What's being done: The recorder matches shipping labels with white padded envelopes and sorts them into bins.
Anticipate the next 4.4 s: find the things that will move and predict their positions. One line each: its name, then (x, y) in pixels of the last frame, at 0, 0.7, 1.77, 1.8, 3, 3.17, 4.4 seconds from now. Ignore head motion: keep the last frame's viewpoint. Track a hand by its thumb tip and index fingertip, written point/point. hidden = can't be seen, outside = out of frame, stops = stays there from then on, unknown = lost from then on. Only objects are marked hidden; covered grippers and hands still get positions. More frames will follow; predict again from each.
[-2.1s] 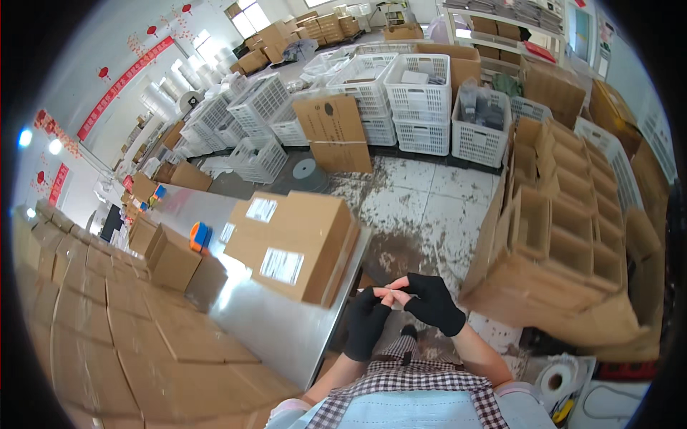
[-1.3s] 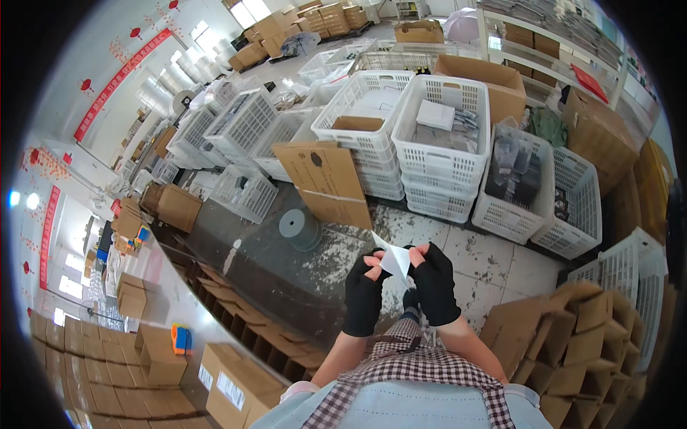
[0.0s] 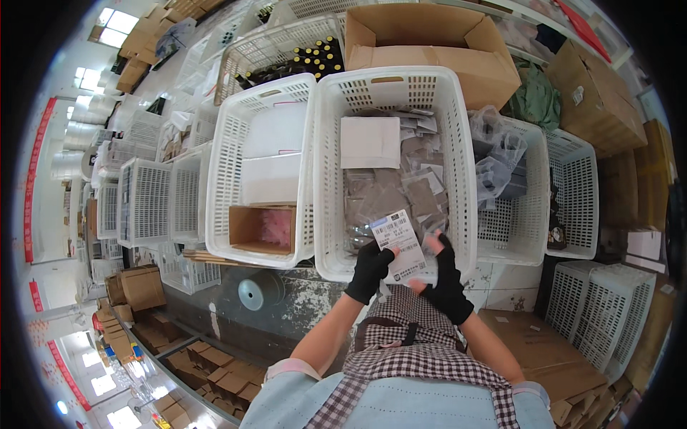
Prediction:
shipping label: (399, 246) (451, 219) (438, 215) (441, 216) outside outside outside
flat white padded envelope: (370, 143) (370, 143) (370, 143) (370, 143) (503, 396) outside outside
left hand: (397, 250)/(400, 243) (366, 168)/(372, 173) (365, 244)/(375, 250) (363, 216)/(373, 222) (502, 377)/(496, 377) (477, 428)/(477, 424) outside
right hand: (418, 269)/(426, 251) (463, 228)/(468, 226) (446, 224)/(445, 227) (449, 225)/(448, 229) outside outside outside

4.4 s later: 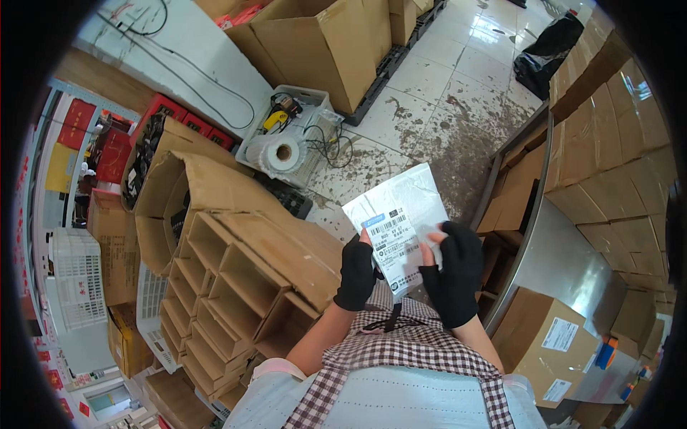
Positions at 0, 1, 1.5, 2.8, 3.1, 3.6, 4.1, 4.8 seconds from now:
shipping label: (395, 248) (441, 24) (509, 13) (648, 144) (663, 180) hidden hidden hidden
flat white padded envelope: (403, 220) (458, 19) (517, 19) (652, 149) (665, 185) hidden hidden hidden
left hand: (367, 231)/(384, 226) (443, 23)/(445, 25) (502, 10)/(508, 16) (647, 136)/(647, 144) (662, 174)/(662, 180) unknown
right hand: (421, 250)/(434, 233) (434, 26)/(434, 10) (515, 11)/(527, 7) (657, 161)/(654, 164) (668, 196)/(665, 199) unknown

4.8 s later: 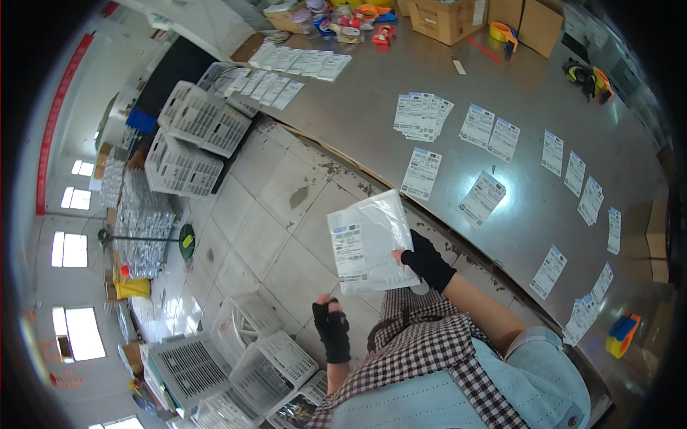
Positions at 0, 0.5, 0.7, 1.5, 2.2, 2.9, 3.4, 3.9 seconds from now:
shipping label: (350, 252) (329, 210) (318, 198) (308, 219) (198, 286) (152, 295) (137, 300) (124, 297)
flat white padded envelope: (372, 242) (355, 218) (347, 206) (332, 212) (185, 269) (144, 285) (132, 292) (122, 290)
stack of shipping labels: (482, 198) (482, 198) (481, 197) (485, 216) (194, 229) (137, 283) (128, 292) (119, 293)
left hand: (328, 303)/(330, 296) (330, 238)/(332, 236) (326, 225)/(330, 225) (318, 237)/(319, 236) (202, 299)/(208, 292) (184, 295)/(191, 293) (179, 291)/(183, 292) (150, 316)/(151, 313)
right hand: (397, 252)/(396, 238) (391, 227)/(395, 216) (471, 223)/(489, 207) (512, 223)/(521, 206) (219, 207)/(220, 200) (144, 271)/(148, 271) (131, 281)/(133, 280) (120, 285)/(123, 284)

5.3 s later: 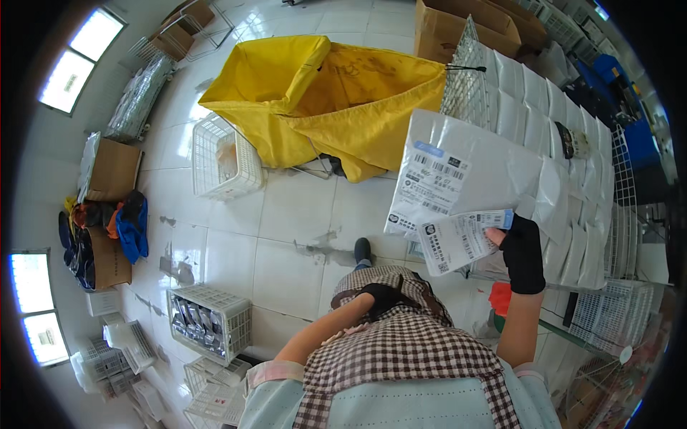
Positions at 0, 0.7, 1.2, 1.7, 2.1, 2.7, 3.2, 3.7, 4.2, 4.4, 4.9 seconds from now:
shipping label: (428, 189) (393, 169) (365, 157) hidden hidden hidden hidden hidden hidden hidden hidden
flat white padded envelope: (462, 180) (422, 154) (385, 141) (281, 54) hidden hidden hidden hidden hidden hidden hidden
stack of shipping labels: (464, 240) (428, 211) (408, 197) (436, 198) (473, 224) (509, 263) (512, 263) (511, 262) (515, 249) (526, 247) (530, 240)
left hand: (405, 298)/(400, 295) (366, 284)/(375, 281) (342, 173)/(344, 175) (319, 87)/(325, 93) (474, 227)/(481, 232) (501, 250)/(511, 249) (504, 260)/(504, 258) (511, 264)/(506, 260) (512, 253)/(510, 232) (527, 248)/(523, 243) (533, 241)/(528, 240)
right hand: (494, 231)/(492, 220) (452, 202)/(449, 192) (431, 189)/(429, 183) (460, 196)/(461, 191) (490, 213)/(491, 192) (512, 298)/(516, 283) (525, 282)/(534, 259) (525, 260)/(522, 265) (544, 221)/(542, 233) (543, 216)/(542, 227) (543, 213)/(541, 225)

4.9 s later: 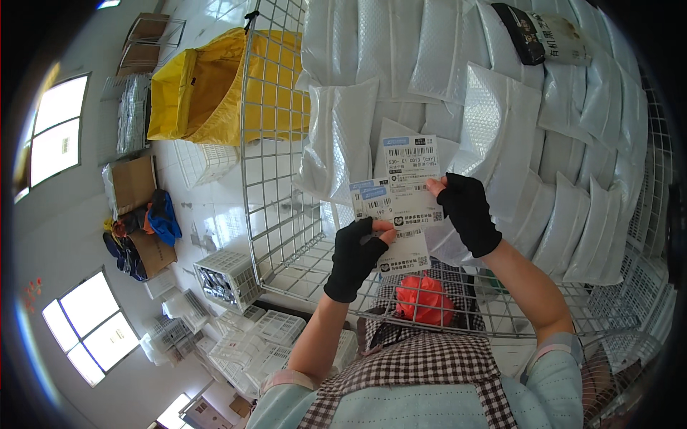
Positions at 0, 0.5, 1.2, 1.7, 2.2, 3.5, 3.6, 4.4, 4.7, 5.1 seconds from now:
stack of shipping labels: (391, 232) (405, 230) (402, 220) (391, 227) (358, 228) (349, 253) (345, 254) (277, 257) (291, 247) (330, 240)
shipping label: (413, 180) (427, 183) (416, 192) (445, 202) (542, 127) (501, 127) (507, 125) hidden hidden hidden
filled white padded envelope: (499, 127) (499, 127) (499, 127) (499, 127) (499, 127) (492, 140) (496, 139) (87, 203) (87, 203) hidden
filled white padded envelope: hidden hidden hidden (450, 228) (450, 228) (450, 228) (450, 228) (450, 228) (441, 231) (427, 236)
left hand: (392, 234)/(391, 229) (404, 234)/(403, 228) (412, 223)/(410, 219) (394, 232)/(391, 225) (360, 233)/(357, 228) (347, 261)/(345, 256) (342, 261)/(339, 256) (284, 267)/(283, 260) (298, 253)/(294, 246) (337, 247)/(331, 234)
right hand: (432, 181)/(437, 198) (444, 181)/(443, 195) (429, 234)/(425, 212) (479, 186)/(471, 191) (550, 155)/(554, 152) (498, 155)/(522, 148) (502, 154)/(512, 146) (148, 201)/(132, 171) (295, 239)/(297, 206) (405, 201)/(407, 199)

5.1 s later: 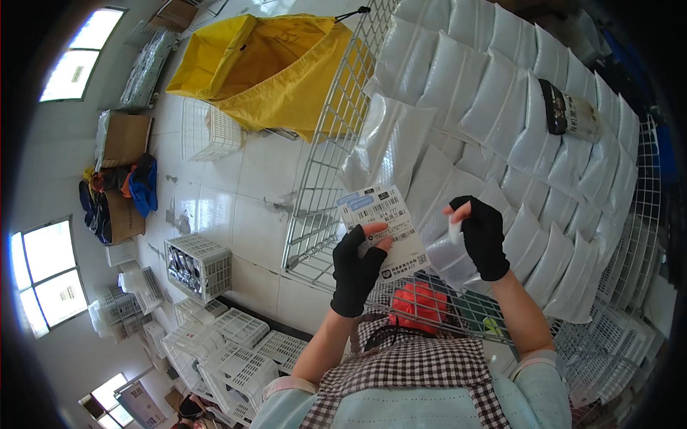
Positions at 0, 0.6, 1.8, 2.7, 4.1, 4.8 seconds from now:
stack of shipping labels: (382, 234) (405, 238) (406, 253) (409, 254) (363, 250) (365, 254)
shipping label: hidden (439, 223) (417, 215) (423, 212) (460, 161) (459, 162)
filled white padded envelope: (451, 252) (470, 262) (454, 174) stops
left hand: (388, 242)/(385, 228) (397, 239)/(403, 226) (404, 252)/(400, 251) (408, 258)/(406, 253) (365, 252)/(361, 250) (367, 258)/(364, 254)
right hand: (457, 213)/(457, 212) (457, 232)/(453, 242) (451, 211)/(455, 209) (447, 227)/(449, 217) (453, 196)/(457, 186) (469, 222)/(458, 198)

